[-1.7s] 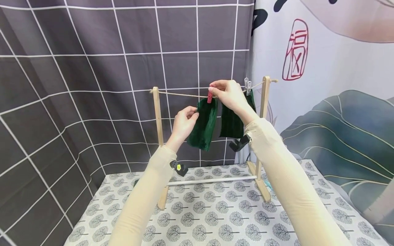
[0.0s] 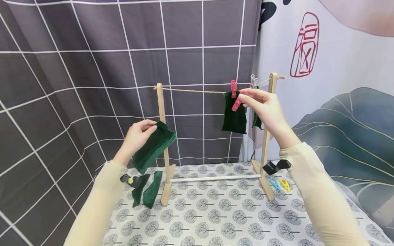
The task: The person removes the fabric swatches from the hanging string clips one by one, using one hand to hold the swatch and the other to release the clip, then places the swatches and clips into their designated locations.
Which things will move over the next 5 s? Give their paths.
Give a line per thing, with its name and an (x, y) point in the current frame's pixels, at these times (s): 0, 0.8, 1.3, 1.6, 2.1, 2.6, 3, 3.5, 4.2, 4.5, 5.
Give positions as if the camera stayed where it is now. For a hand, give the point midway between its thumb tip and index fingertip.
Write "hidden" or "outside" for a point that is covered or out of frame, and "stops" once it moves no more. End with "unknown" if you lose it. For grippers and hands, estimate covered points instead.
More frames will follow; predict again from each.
green fabric swatch: (155, 147) (117, 158) (113, 170) (108, 178) (117, 186) (121, 190) stops
red clothespin: (237, 103) (277, 119) (296, 141) (302, 151) (305, 174) (302, 185) (303, 189) (303, 191) (301, 192) (302, 192) (301, 189)
left hand: (159, 125) (118, 140) (111, 156) (107, 164) (114, 172) (119, 178) (121, 183) (123, 185) (123, 185) (123, 185) (120, 185)
right hand: (243, 94) (283, 109) (304, 133) (308, 145) (311, 167) (305, 178) (305, 182) (304, 184) (302, 184) (302, 184) (307, 182)

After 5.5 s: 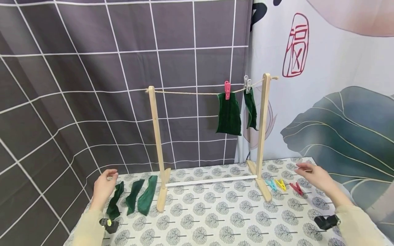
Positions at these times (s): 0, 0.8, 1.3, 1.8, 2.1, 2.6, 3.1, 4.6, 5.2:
green fabric swatch: (229, 114) (229, 114) (229, 114) (229, 114) (229, 114) (229, 114) (229, 114) (225, 116) (220, 113)
left hand: (116, 174) (133, 152) (157, 139) (185, 127) (202, 123) (214, 117) (220, 110) (221, 103) (218, 100)
right hand: (301, 169) (296, 147) (285, 130) (271, 109) (257, 100) (243, 87) (235, 80) (229, 83) (230, 78)

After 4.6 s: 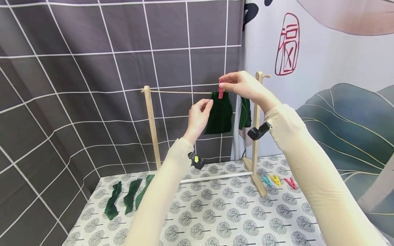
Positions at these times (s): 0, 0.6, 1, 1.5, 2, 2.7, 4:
green fabric swatch: (220, 114) (216, 112) (207, 121) (199, 130) (177, 146) (134, 177) (135, 227)
red clothespin: (221, 91) (222, 87) (223, 80) (228, 87) (246, 93) (282, 114) (289, 188)
left hand: (215, 101) (213, 99) (211, 100) (207, 109) (184, 124) (138, 152) (139, 215)
right hand: (223, 82) (224, 77) (226, 70) (231, 77) (250, 85) (288, 108) (293, 181)

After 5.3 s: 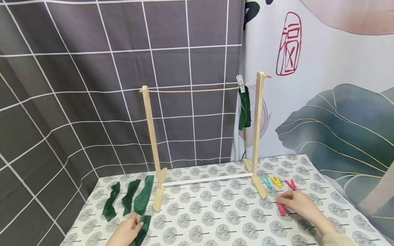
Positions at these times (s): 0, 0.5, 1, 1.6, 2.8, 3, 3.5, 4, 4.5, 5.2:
left hand: (143, 228) (144, 228) (144, 226) (144, 212) (176, 166) (182, 158) (196, 140) (218, 121) (240, 112) (248, 99)
right hand: (281, 199) (275, 200) (276, 202) (277, 199) (284, 155) (285, 142) (285, 113) (271, 86) (254, 69) (240, 73)

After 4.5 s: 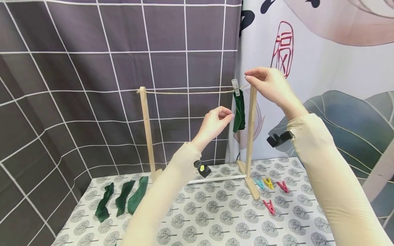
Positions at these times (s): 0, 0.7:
left hand: (235, 115) (242, 102)
right hand: (248, 74) (235, 77)

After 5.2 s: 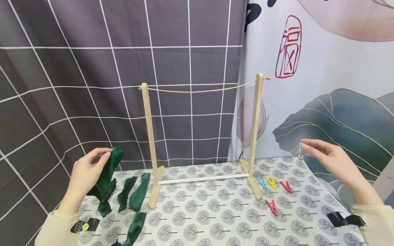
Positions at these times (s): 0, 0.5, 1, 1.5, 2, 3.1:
green fabric swatch: (107, 174) (93, 200) (100, 218) (105, 223) stops
clear plastic clothespin: (301, 152) (303, 171) (295, 188) (288, 201) (285, 205) (285, 205)
left hand: (111, 152) (99, 179) (106, 199) (112, 208) (113, 210) (113, 211)
right hand: (308, 146) (308, 166) (298, 182) (291, 193) (287, 197) (288, 197)

